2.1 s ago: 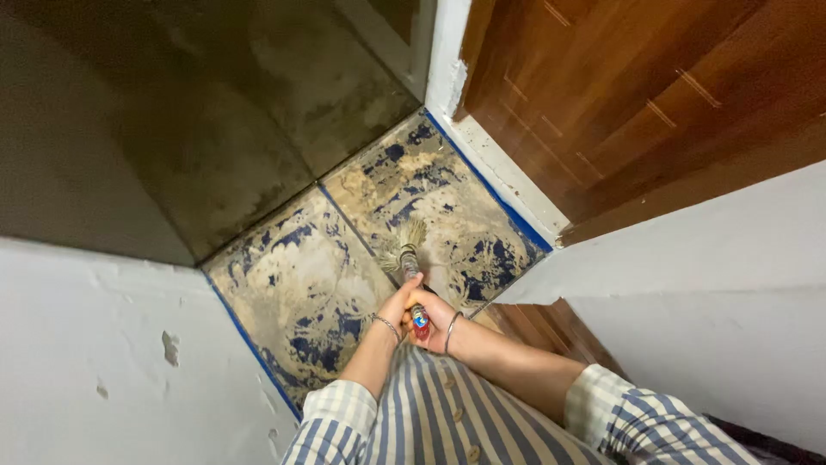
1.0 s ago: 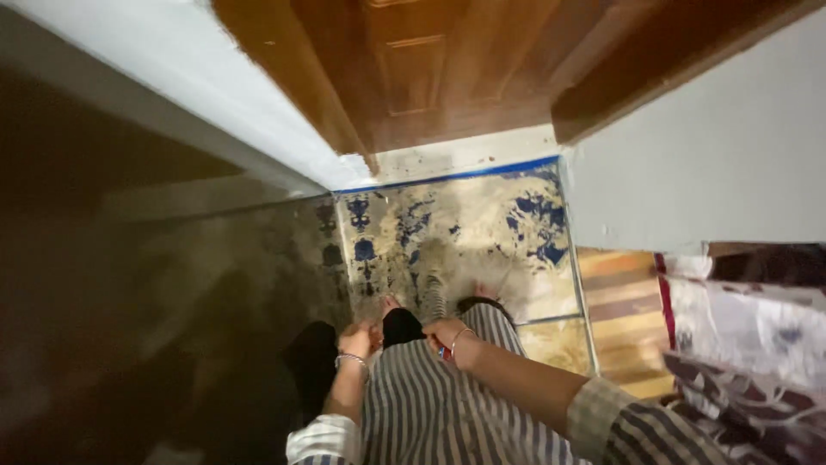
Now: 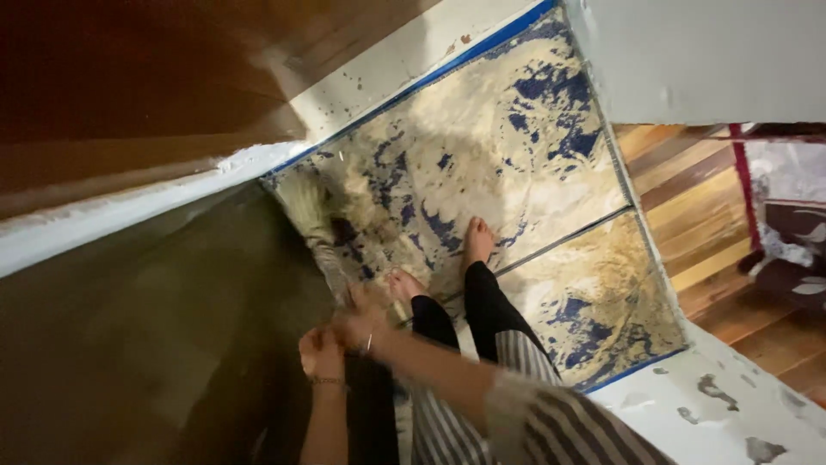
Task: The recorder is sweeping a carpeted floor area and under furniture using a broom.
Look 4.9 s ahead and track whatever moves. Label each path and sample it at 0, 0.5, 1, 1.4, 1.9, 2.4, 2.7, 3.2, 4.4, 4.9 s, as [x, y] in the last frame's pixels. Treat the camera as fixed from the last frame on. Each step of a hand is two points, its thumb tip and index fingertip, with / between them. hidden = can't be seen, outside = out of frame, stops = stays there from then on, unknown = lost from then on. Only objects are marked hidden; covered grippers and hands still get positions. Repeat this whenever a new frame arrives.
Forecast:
straw hand broom with wrapped handle: [323, 248] [318, 239] [310, 231] [358, 237] [364, 226] [420, 181] [479, 160] [510, 134] [479, 142] [560, 185]
left hand: [333, 319]/[327, 320] [320, 323]/[329, 333] [314, 341]/[317, 336] [308, 345]/[314, 343] [321, 339]/[325, 337] [335, 332]/[336, 329] [341, 324]/[342, 320] [371, 293]/[372, 295] [404, 233]/[399, 237] [369, 152]/[363, 157]
right hand: [358, 310]/[355, 294] [355, 320]/[352, 301] [318, 311]/[339, 278] [324, 310]/[350, 282] [343, 320]/[371, 294] [383, 247]/[411, 230] [433, 206]/[467, 200] [456, 174]/[470, 166] [463, 169]/[465, 171] [498, 205]/[511, 214]

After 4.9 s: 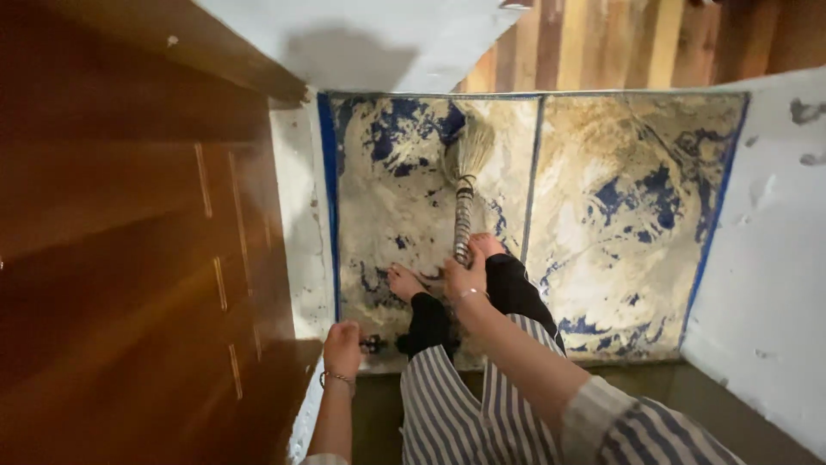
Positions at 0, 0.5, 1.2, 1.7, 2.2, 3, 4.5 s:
straw hand broom with wrapped handle: [465, 194] [494, 202] [584, 176] [541, 196] [546, 184] [591, 333] [572, 347]
small white scrap of litter: hidden hidden hidden [455, 124] [484, 109] hidden hidden
left hand: [355, 323]/[358, 324] [385, 285]/[383, 284] [457, 163]/[449, 167] [450, 125]/[445, 128] [486, 110]/[480, 110] [472, 224]/[467, 219] [470, 196]/[461, 194]
right hand: [446, 261]/[465, 244] [486, 285]/[507, 267] [538, 222]/[533, 234] [487, 239]/[484, 249] [492, 217]/[490, 228] [553, 334]/[542, 333] [516, 331]/[522, 329]

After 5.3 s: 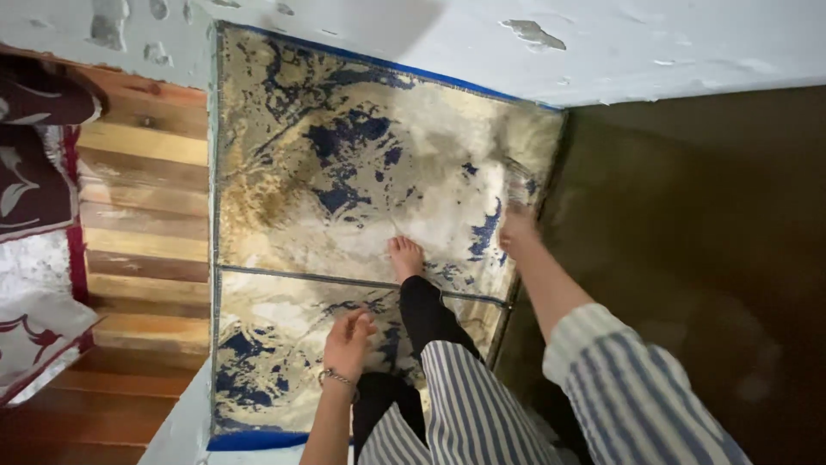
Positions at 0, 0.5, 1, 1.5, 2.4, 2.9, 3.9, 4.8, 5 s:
straw hand broom with wrapped handle: [519, 174] [544, 192] [411, 158] [271, 111] [302, 159] [262, 132] [358, 232] outside [261, 362]
left hand: [363, 320]/[363, 315] [333, 328]/[334, 321] [343, 339]/[345, 333] [359, 347]/[361, 345] [353, 350]/[354, 344] [356, 350]/[359, 344] [357, 371]/[359, 364] outside/[382, 463] outside/[376, 464]
right hand: [503, 215]/[513, 207] [518, 226]/[520, 223] [426, 221]/[434, 212] [354, 149]/[353, 119] [395, 199]/[390, 174] [359, 174]/[367, 164] [355, 266]/[366, 283] outside/[320, 446] [295, 354]/[295, 345]

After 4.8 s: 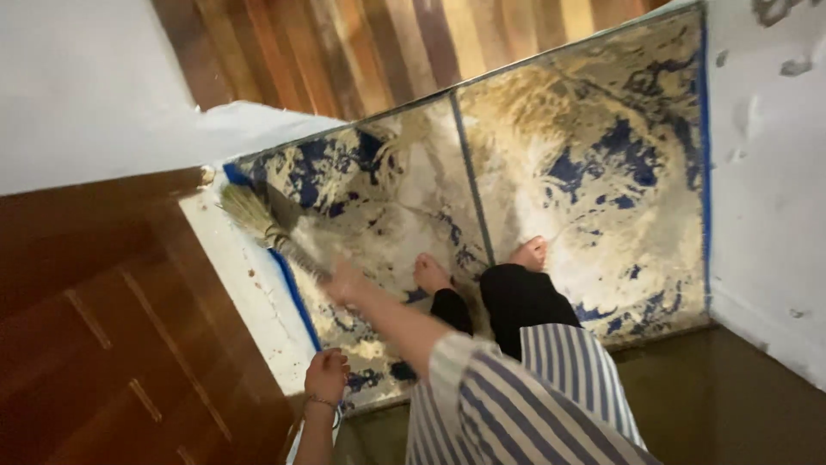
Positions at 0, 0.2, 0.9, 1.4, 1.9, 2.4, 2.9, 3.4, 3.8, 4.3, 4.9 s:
straw hand broom with wrapped handle: [279, 240] [390, 179] [539, 104] [550, 154] [624, 192] [611, 222] [635, 70] [507, 312] [564, 24] [402, 108] [452, 99]
left hand: [340, 353]/[342, 351] [341, 352]/[343, 347] [408, 316]/[408, 313] [419, 307]/[419, 303] [454, 296]/[451, 291] [473, 295]/[468, 290] [483, 272]/[480, 270] [467, 270]/[465, 268] [465, 262]/[462, 261] [359, 234]/[358, 235] [351, 215]/[352, 217]
right hand: [319, 282]/[337, 283] [423, 208]/[421, 203] [561, 189]/[571, 167] [594, 184]/[595, 167] [683, 197]/[662, 190] [702, 272]/[681, 250] [681, 164]/[703, 132] [547, 313]/[549, 316] [520, 151]/[546, 128] [418, 191]/[427, 175] [441, 230]/[467, 205]

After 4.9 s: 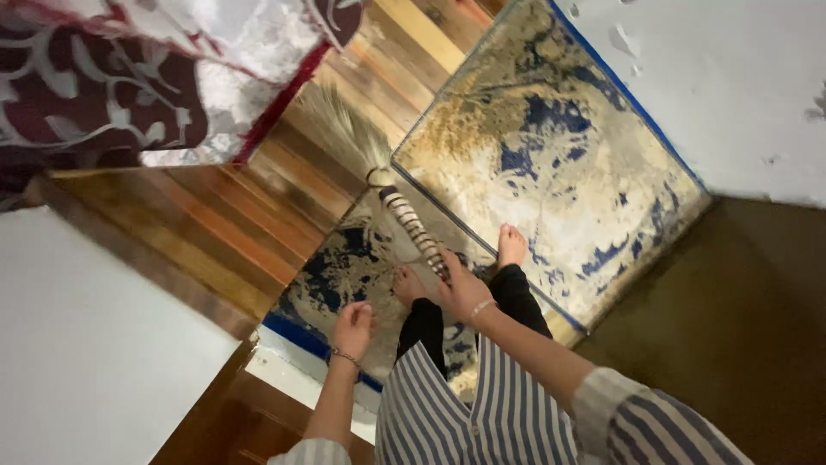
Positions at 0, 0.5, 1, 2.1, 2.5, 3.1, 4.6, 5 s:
straw hand broom with wrapped handle: [385, 187] [526, 329] [415, 167] [531, 334] [394, 142] [460, 116] outside [304, 71]
left hand: [366, 308]/[369, 307] [377, 298]/[377, 297] [391, 305]/[389, 304] [406, 290]/[402, 287] [371, 295]/[369, 296] [387, 270]/[385, 271] [433, 231]/[429, 234] [424, 235]/[427, 238]
right hand: [436, 284]/[444, 251] [517, 314]/[517, 323] [450, 273]/[456, 270] [517, 322]/[510, 334] [459, 242]/[468, 227] [470, 160]/[463, 180] [493, 58]/[509, 67] [385, 117]/[398, 127]

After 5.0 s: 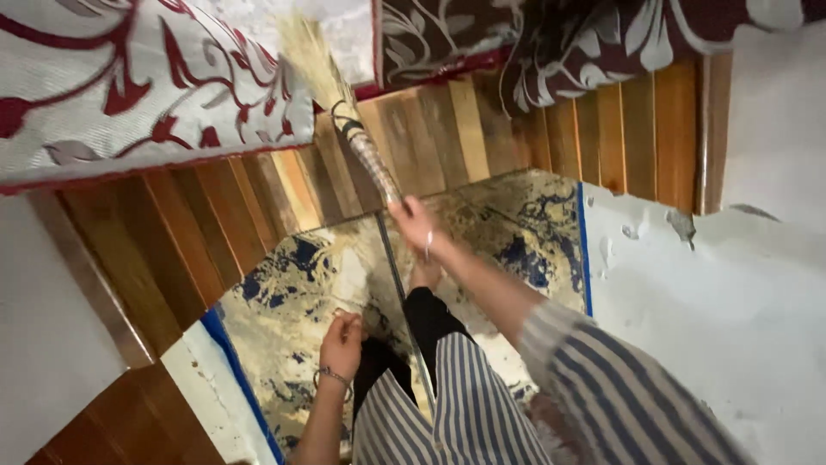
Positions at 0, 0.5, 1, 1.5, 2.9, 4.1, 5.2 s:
straw hand broom with wrapped handle: [347, 123] [328, 215] [309, 69] [378, 91] [373, 219] [67, 434] [662, 54]
left hand: [356, 319]/[358, 319] [360, 333]/[360, 329] [347, 344]/[348, 342] [349, 337]/[350, 332] [355, 354]/[354, 347] [285, 403]/[291, 397] [307, 317]/[314, 323]
right hand: [389, 206]/[395, 215] [350, 221]/[360, 216] [334, 163]/[343, 138] [401, 160]/[410, 140] [425, 292]/[433, 264] [307, 422]/[308, 367] [536, 151]/[554, 199]

